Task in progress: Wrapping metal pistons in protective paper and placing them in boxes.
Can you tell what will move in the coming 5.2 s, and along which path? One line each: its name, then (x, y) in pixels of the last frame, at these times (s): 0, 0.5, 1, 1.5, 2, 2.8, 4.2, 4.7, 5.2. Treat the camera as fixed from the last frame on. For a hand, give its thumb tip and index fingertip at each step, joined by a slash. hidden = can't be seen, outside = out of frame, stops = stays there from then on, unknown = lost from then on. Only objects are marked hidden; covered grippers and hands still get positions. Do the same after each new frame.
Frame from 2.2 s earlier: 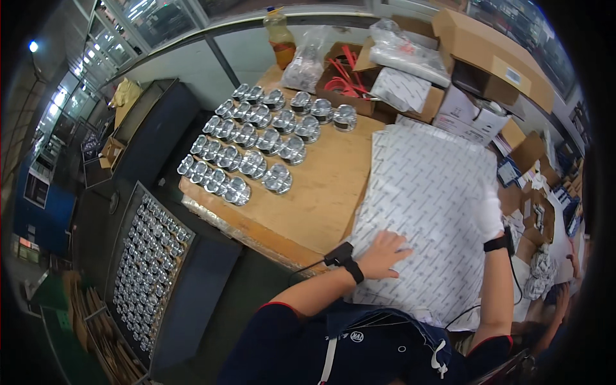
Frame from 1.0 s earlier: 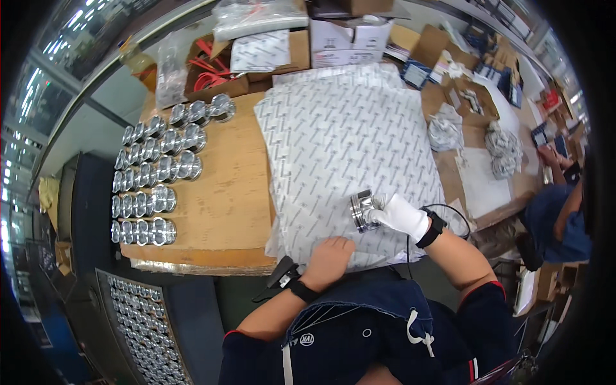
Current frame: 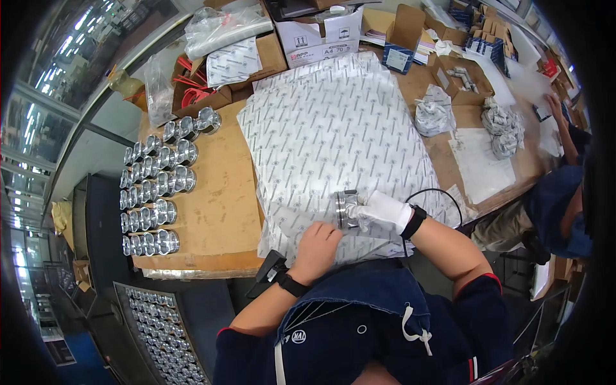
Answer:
shiny metal piston: (348, 210) (349, 193) (352, 184) (343, 179) (340, 176) (330, 162) (348, 192) (372, 181) (439, 147)
printed white wrapping paper sheet: (335, 164) (335, 172) (340, 171) (342, 171) (343, 167) (342, 158) (348, 191) (372, 181) (439, 147)
left hand: (335, 241)/(339, 235) (349, 202)/(342, 182) (340, 170)/(330, 163) (340, 207)/(340, 166) (337, 200)/(328, 165) (325, 186)/(311, 154) (344, 208)/(340, 178) (347, 228)/(336, 196) (333, 229)/(328, 198)
right hand: (347, 210)/(345, 213) (352, 201)/(347, 197) (360, 190)/(358, 172) (349, 198)/(344, 161) (350, 187)/(338, 161) (346, 184)/(350, 138) (344, 208)/(348, 173) (374, 181)/(372, 167) (439, 139)/(442, 131)

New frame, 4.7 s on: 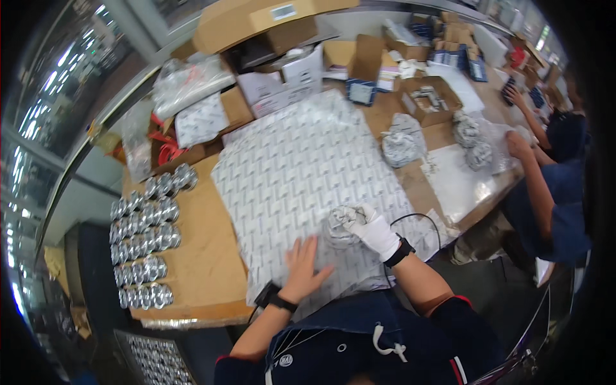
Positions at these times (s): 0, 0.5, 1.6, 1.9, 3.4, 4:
shiny metal piston: (345, 224) (411, 173) (412, 167) stops
shiny metal piston: (185, 177) (185, 177) (192, 173) (204, 200) (333, 230) hidden
printed white wrapping paper sheet: (345, 224) (411, 173) (412, 167) stops
left hand: (328, 269)/(314, 240) (315, 271)/(306, 243) (336, 292)/(327, 264) (328, 288)/(321, 262) (298, 314)/(295, 304) (278, 351)/(284, 352)
right hand: (347, 223)/(344, 209) (410, 165)/(412, 155) (201, 180)/(200, 177) (224, 200)/(223, 193) (386, 289)/(383, 277) (404, 322)/(399, 319)

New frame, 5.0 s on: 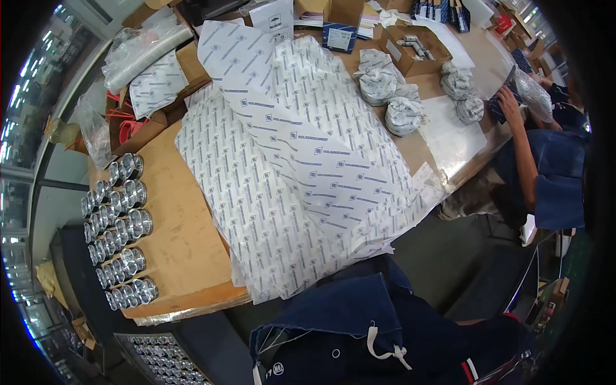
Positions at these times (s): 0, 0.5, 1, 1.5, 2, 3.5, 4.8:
shiny metal piston: hidden hidden hidden hidden (321, 191) (325, 210) (307, 206)
printed white wrapping paper sheet: (298, 164) (298, 164) (298, 164) (300, 165) (290, 154) (295, 166) (295, 177)
left hand: (283, 337)/(286, 337) (283, 339)/(285, 339) (286, 343)/(288, 343) (251, 312)/(251, 309) (299, 237)/(286, 207) (311, 261)/(310, 255) (304, 226)/(295, 185)
right hand: (429, 330)/(428, 333) (430, 326)/(429, 328) (432, 187)/(421, 191) (353, 183)/(355, 150) (299, 270)/(298, 245) (326, 206)/(319, 206) (312, 217)/(300, 187)

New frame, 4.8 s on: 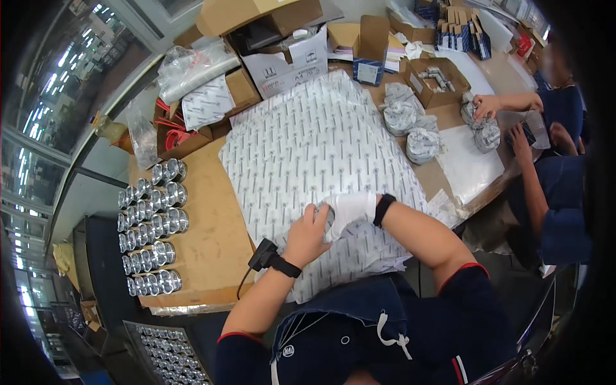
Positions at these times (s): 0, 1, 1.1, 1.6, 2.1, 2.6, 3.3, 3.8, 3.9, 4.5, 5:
shiny metal piston: (329, 220) (324, 197) (327, 200) (342, 192) (328, 215) (337, 221) (427, 173) (426, 161) stops
shiny metal piston: (176, 220) (176, 220) (176, 220) (176, 220) (176, 220) (176, 220) (176, 220) (176, 220) (176, 220) (225, 226) (342, 236)
printed white wrapping paper sheet: (322, 197) (331, 191) (333, 194) (339, 192) (326, 215) (337, 221) (427, 173) (426, 161) stops
left hand: (326, 240)/(321, 202) (323, 218)/(312, 197) (327, 220)/(316, 198) (307, 221)/(293, 196) (304, 218)/(299, 196) (332, 232)/(323, 212) (322, 285)/(313, 257) (321, 272)/(317, 269) (320, 271)/(315, 271) (317, 277)/(318, 268) (332, 281)/(337, 269)
right hand: (333, 231)/(325, 204) (334, 209)/(338, 167) (331, 208)/(334, 169) (332, 218)/(345, 165) (332, 238)/(325, 190) (338, 234)/(335, 202) (429, 170)/(430, 154) (294, 156)/(287, 134) (225, 186)/(213, 169) (229, 224)/(233, 220) (343, 243)/(338, 236)

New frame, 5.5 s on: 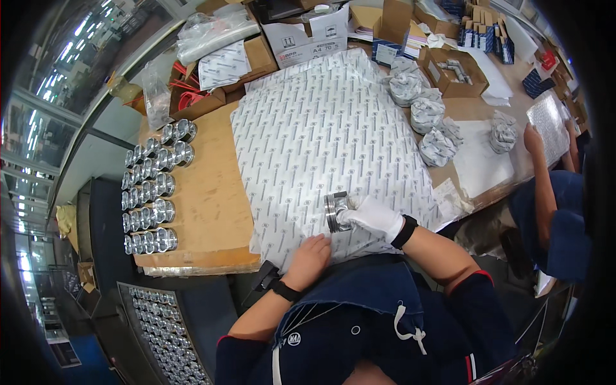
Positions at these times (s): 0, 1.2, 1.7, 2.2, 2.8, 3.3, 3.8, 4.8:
shiny metal piston: (338, 212) (329, 192) (324, 185) (332, 188) (324, 175) (335, 171) (326, 196) (372, 187)
printed white wrapping paper sheet: (327, 159) (329, 171) (325, 178) (333, 185) (334, 175) (332, 175) (321, 197) (365, 192)
left hand: (327, 256)/(330, 248) (318, 172)/(305, 166) (321, 206)/(309, 169) (331, 214)/(321, 180) (319, 204)/(304, 161) (336, 200)/(314, 165) (296, 183)/(319, 177) (258, 298)/(260, 299)
right hand: (340, 218)/(337, 211) (334, 201)/(322, 175) (322, 193)/(318, 172) (335, 208)/(333, 174) (344, 196)/(346, 154) (335, 175)/(339, 146) (327, 204)/(328, 173) (372, 192)/(369, 173)

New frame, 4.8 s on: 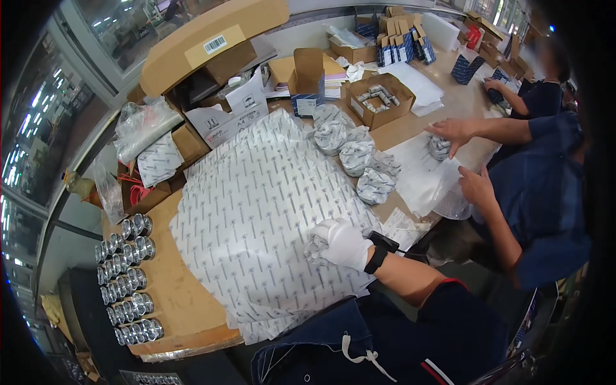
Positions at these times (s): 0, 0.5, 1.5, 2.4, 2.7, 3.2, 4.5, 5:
shiny metal piston: (320, 245) (323, 249) hidden (408, 217) (405, 187) hidden (409, 185) (409, 185)
shiny metal piston: (143, 248) (143, 248) (143, 248) (143, 248) (143, 248) (143, 248) (261, 238) (277, 231)
printed white wrapping paper sheet: (320, 245) (323, 249) hidden (408, 217) (405, 187) hidden (409, 185) (409, 185)
left hand: (253, 364)/(256, 365) (247, 368)/(248, 368) (309, 287)/(300, 253) (296, 268)/(260, 249) (309, 261)/(272, 248) (303, 278)/(273, 266) (289, 300)/(272, 284) (279, 279)/(256, 254)
right hand: (322, 249)/(314, 232) (323, 249)/(316, 236) (303, 259)/(286, 249) (398, 218)/(394, 203) (396, 187)/(401, 163) (268, 221)/(257, 199) (274, 251)/(267, 245) (407, 203)/(407, 162)

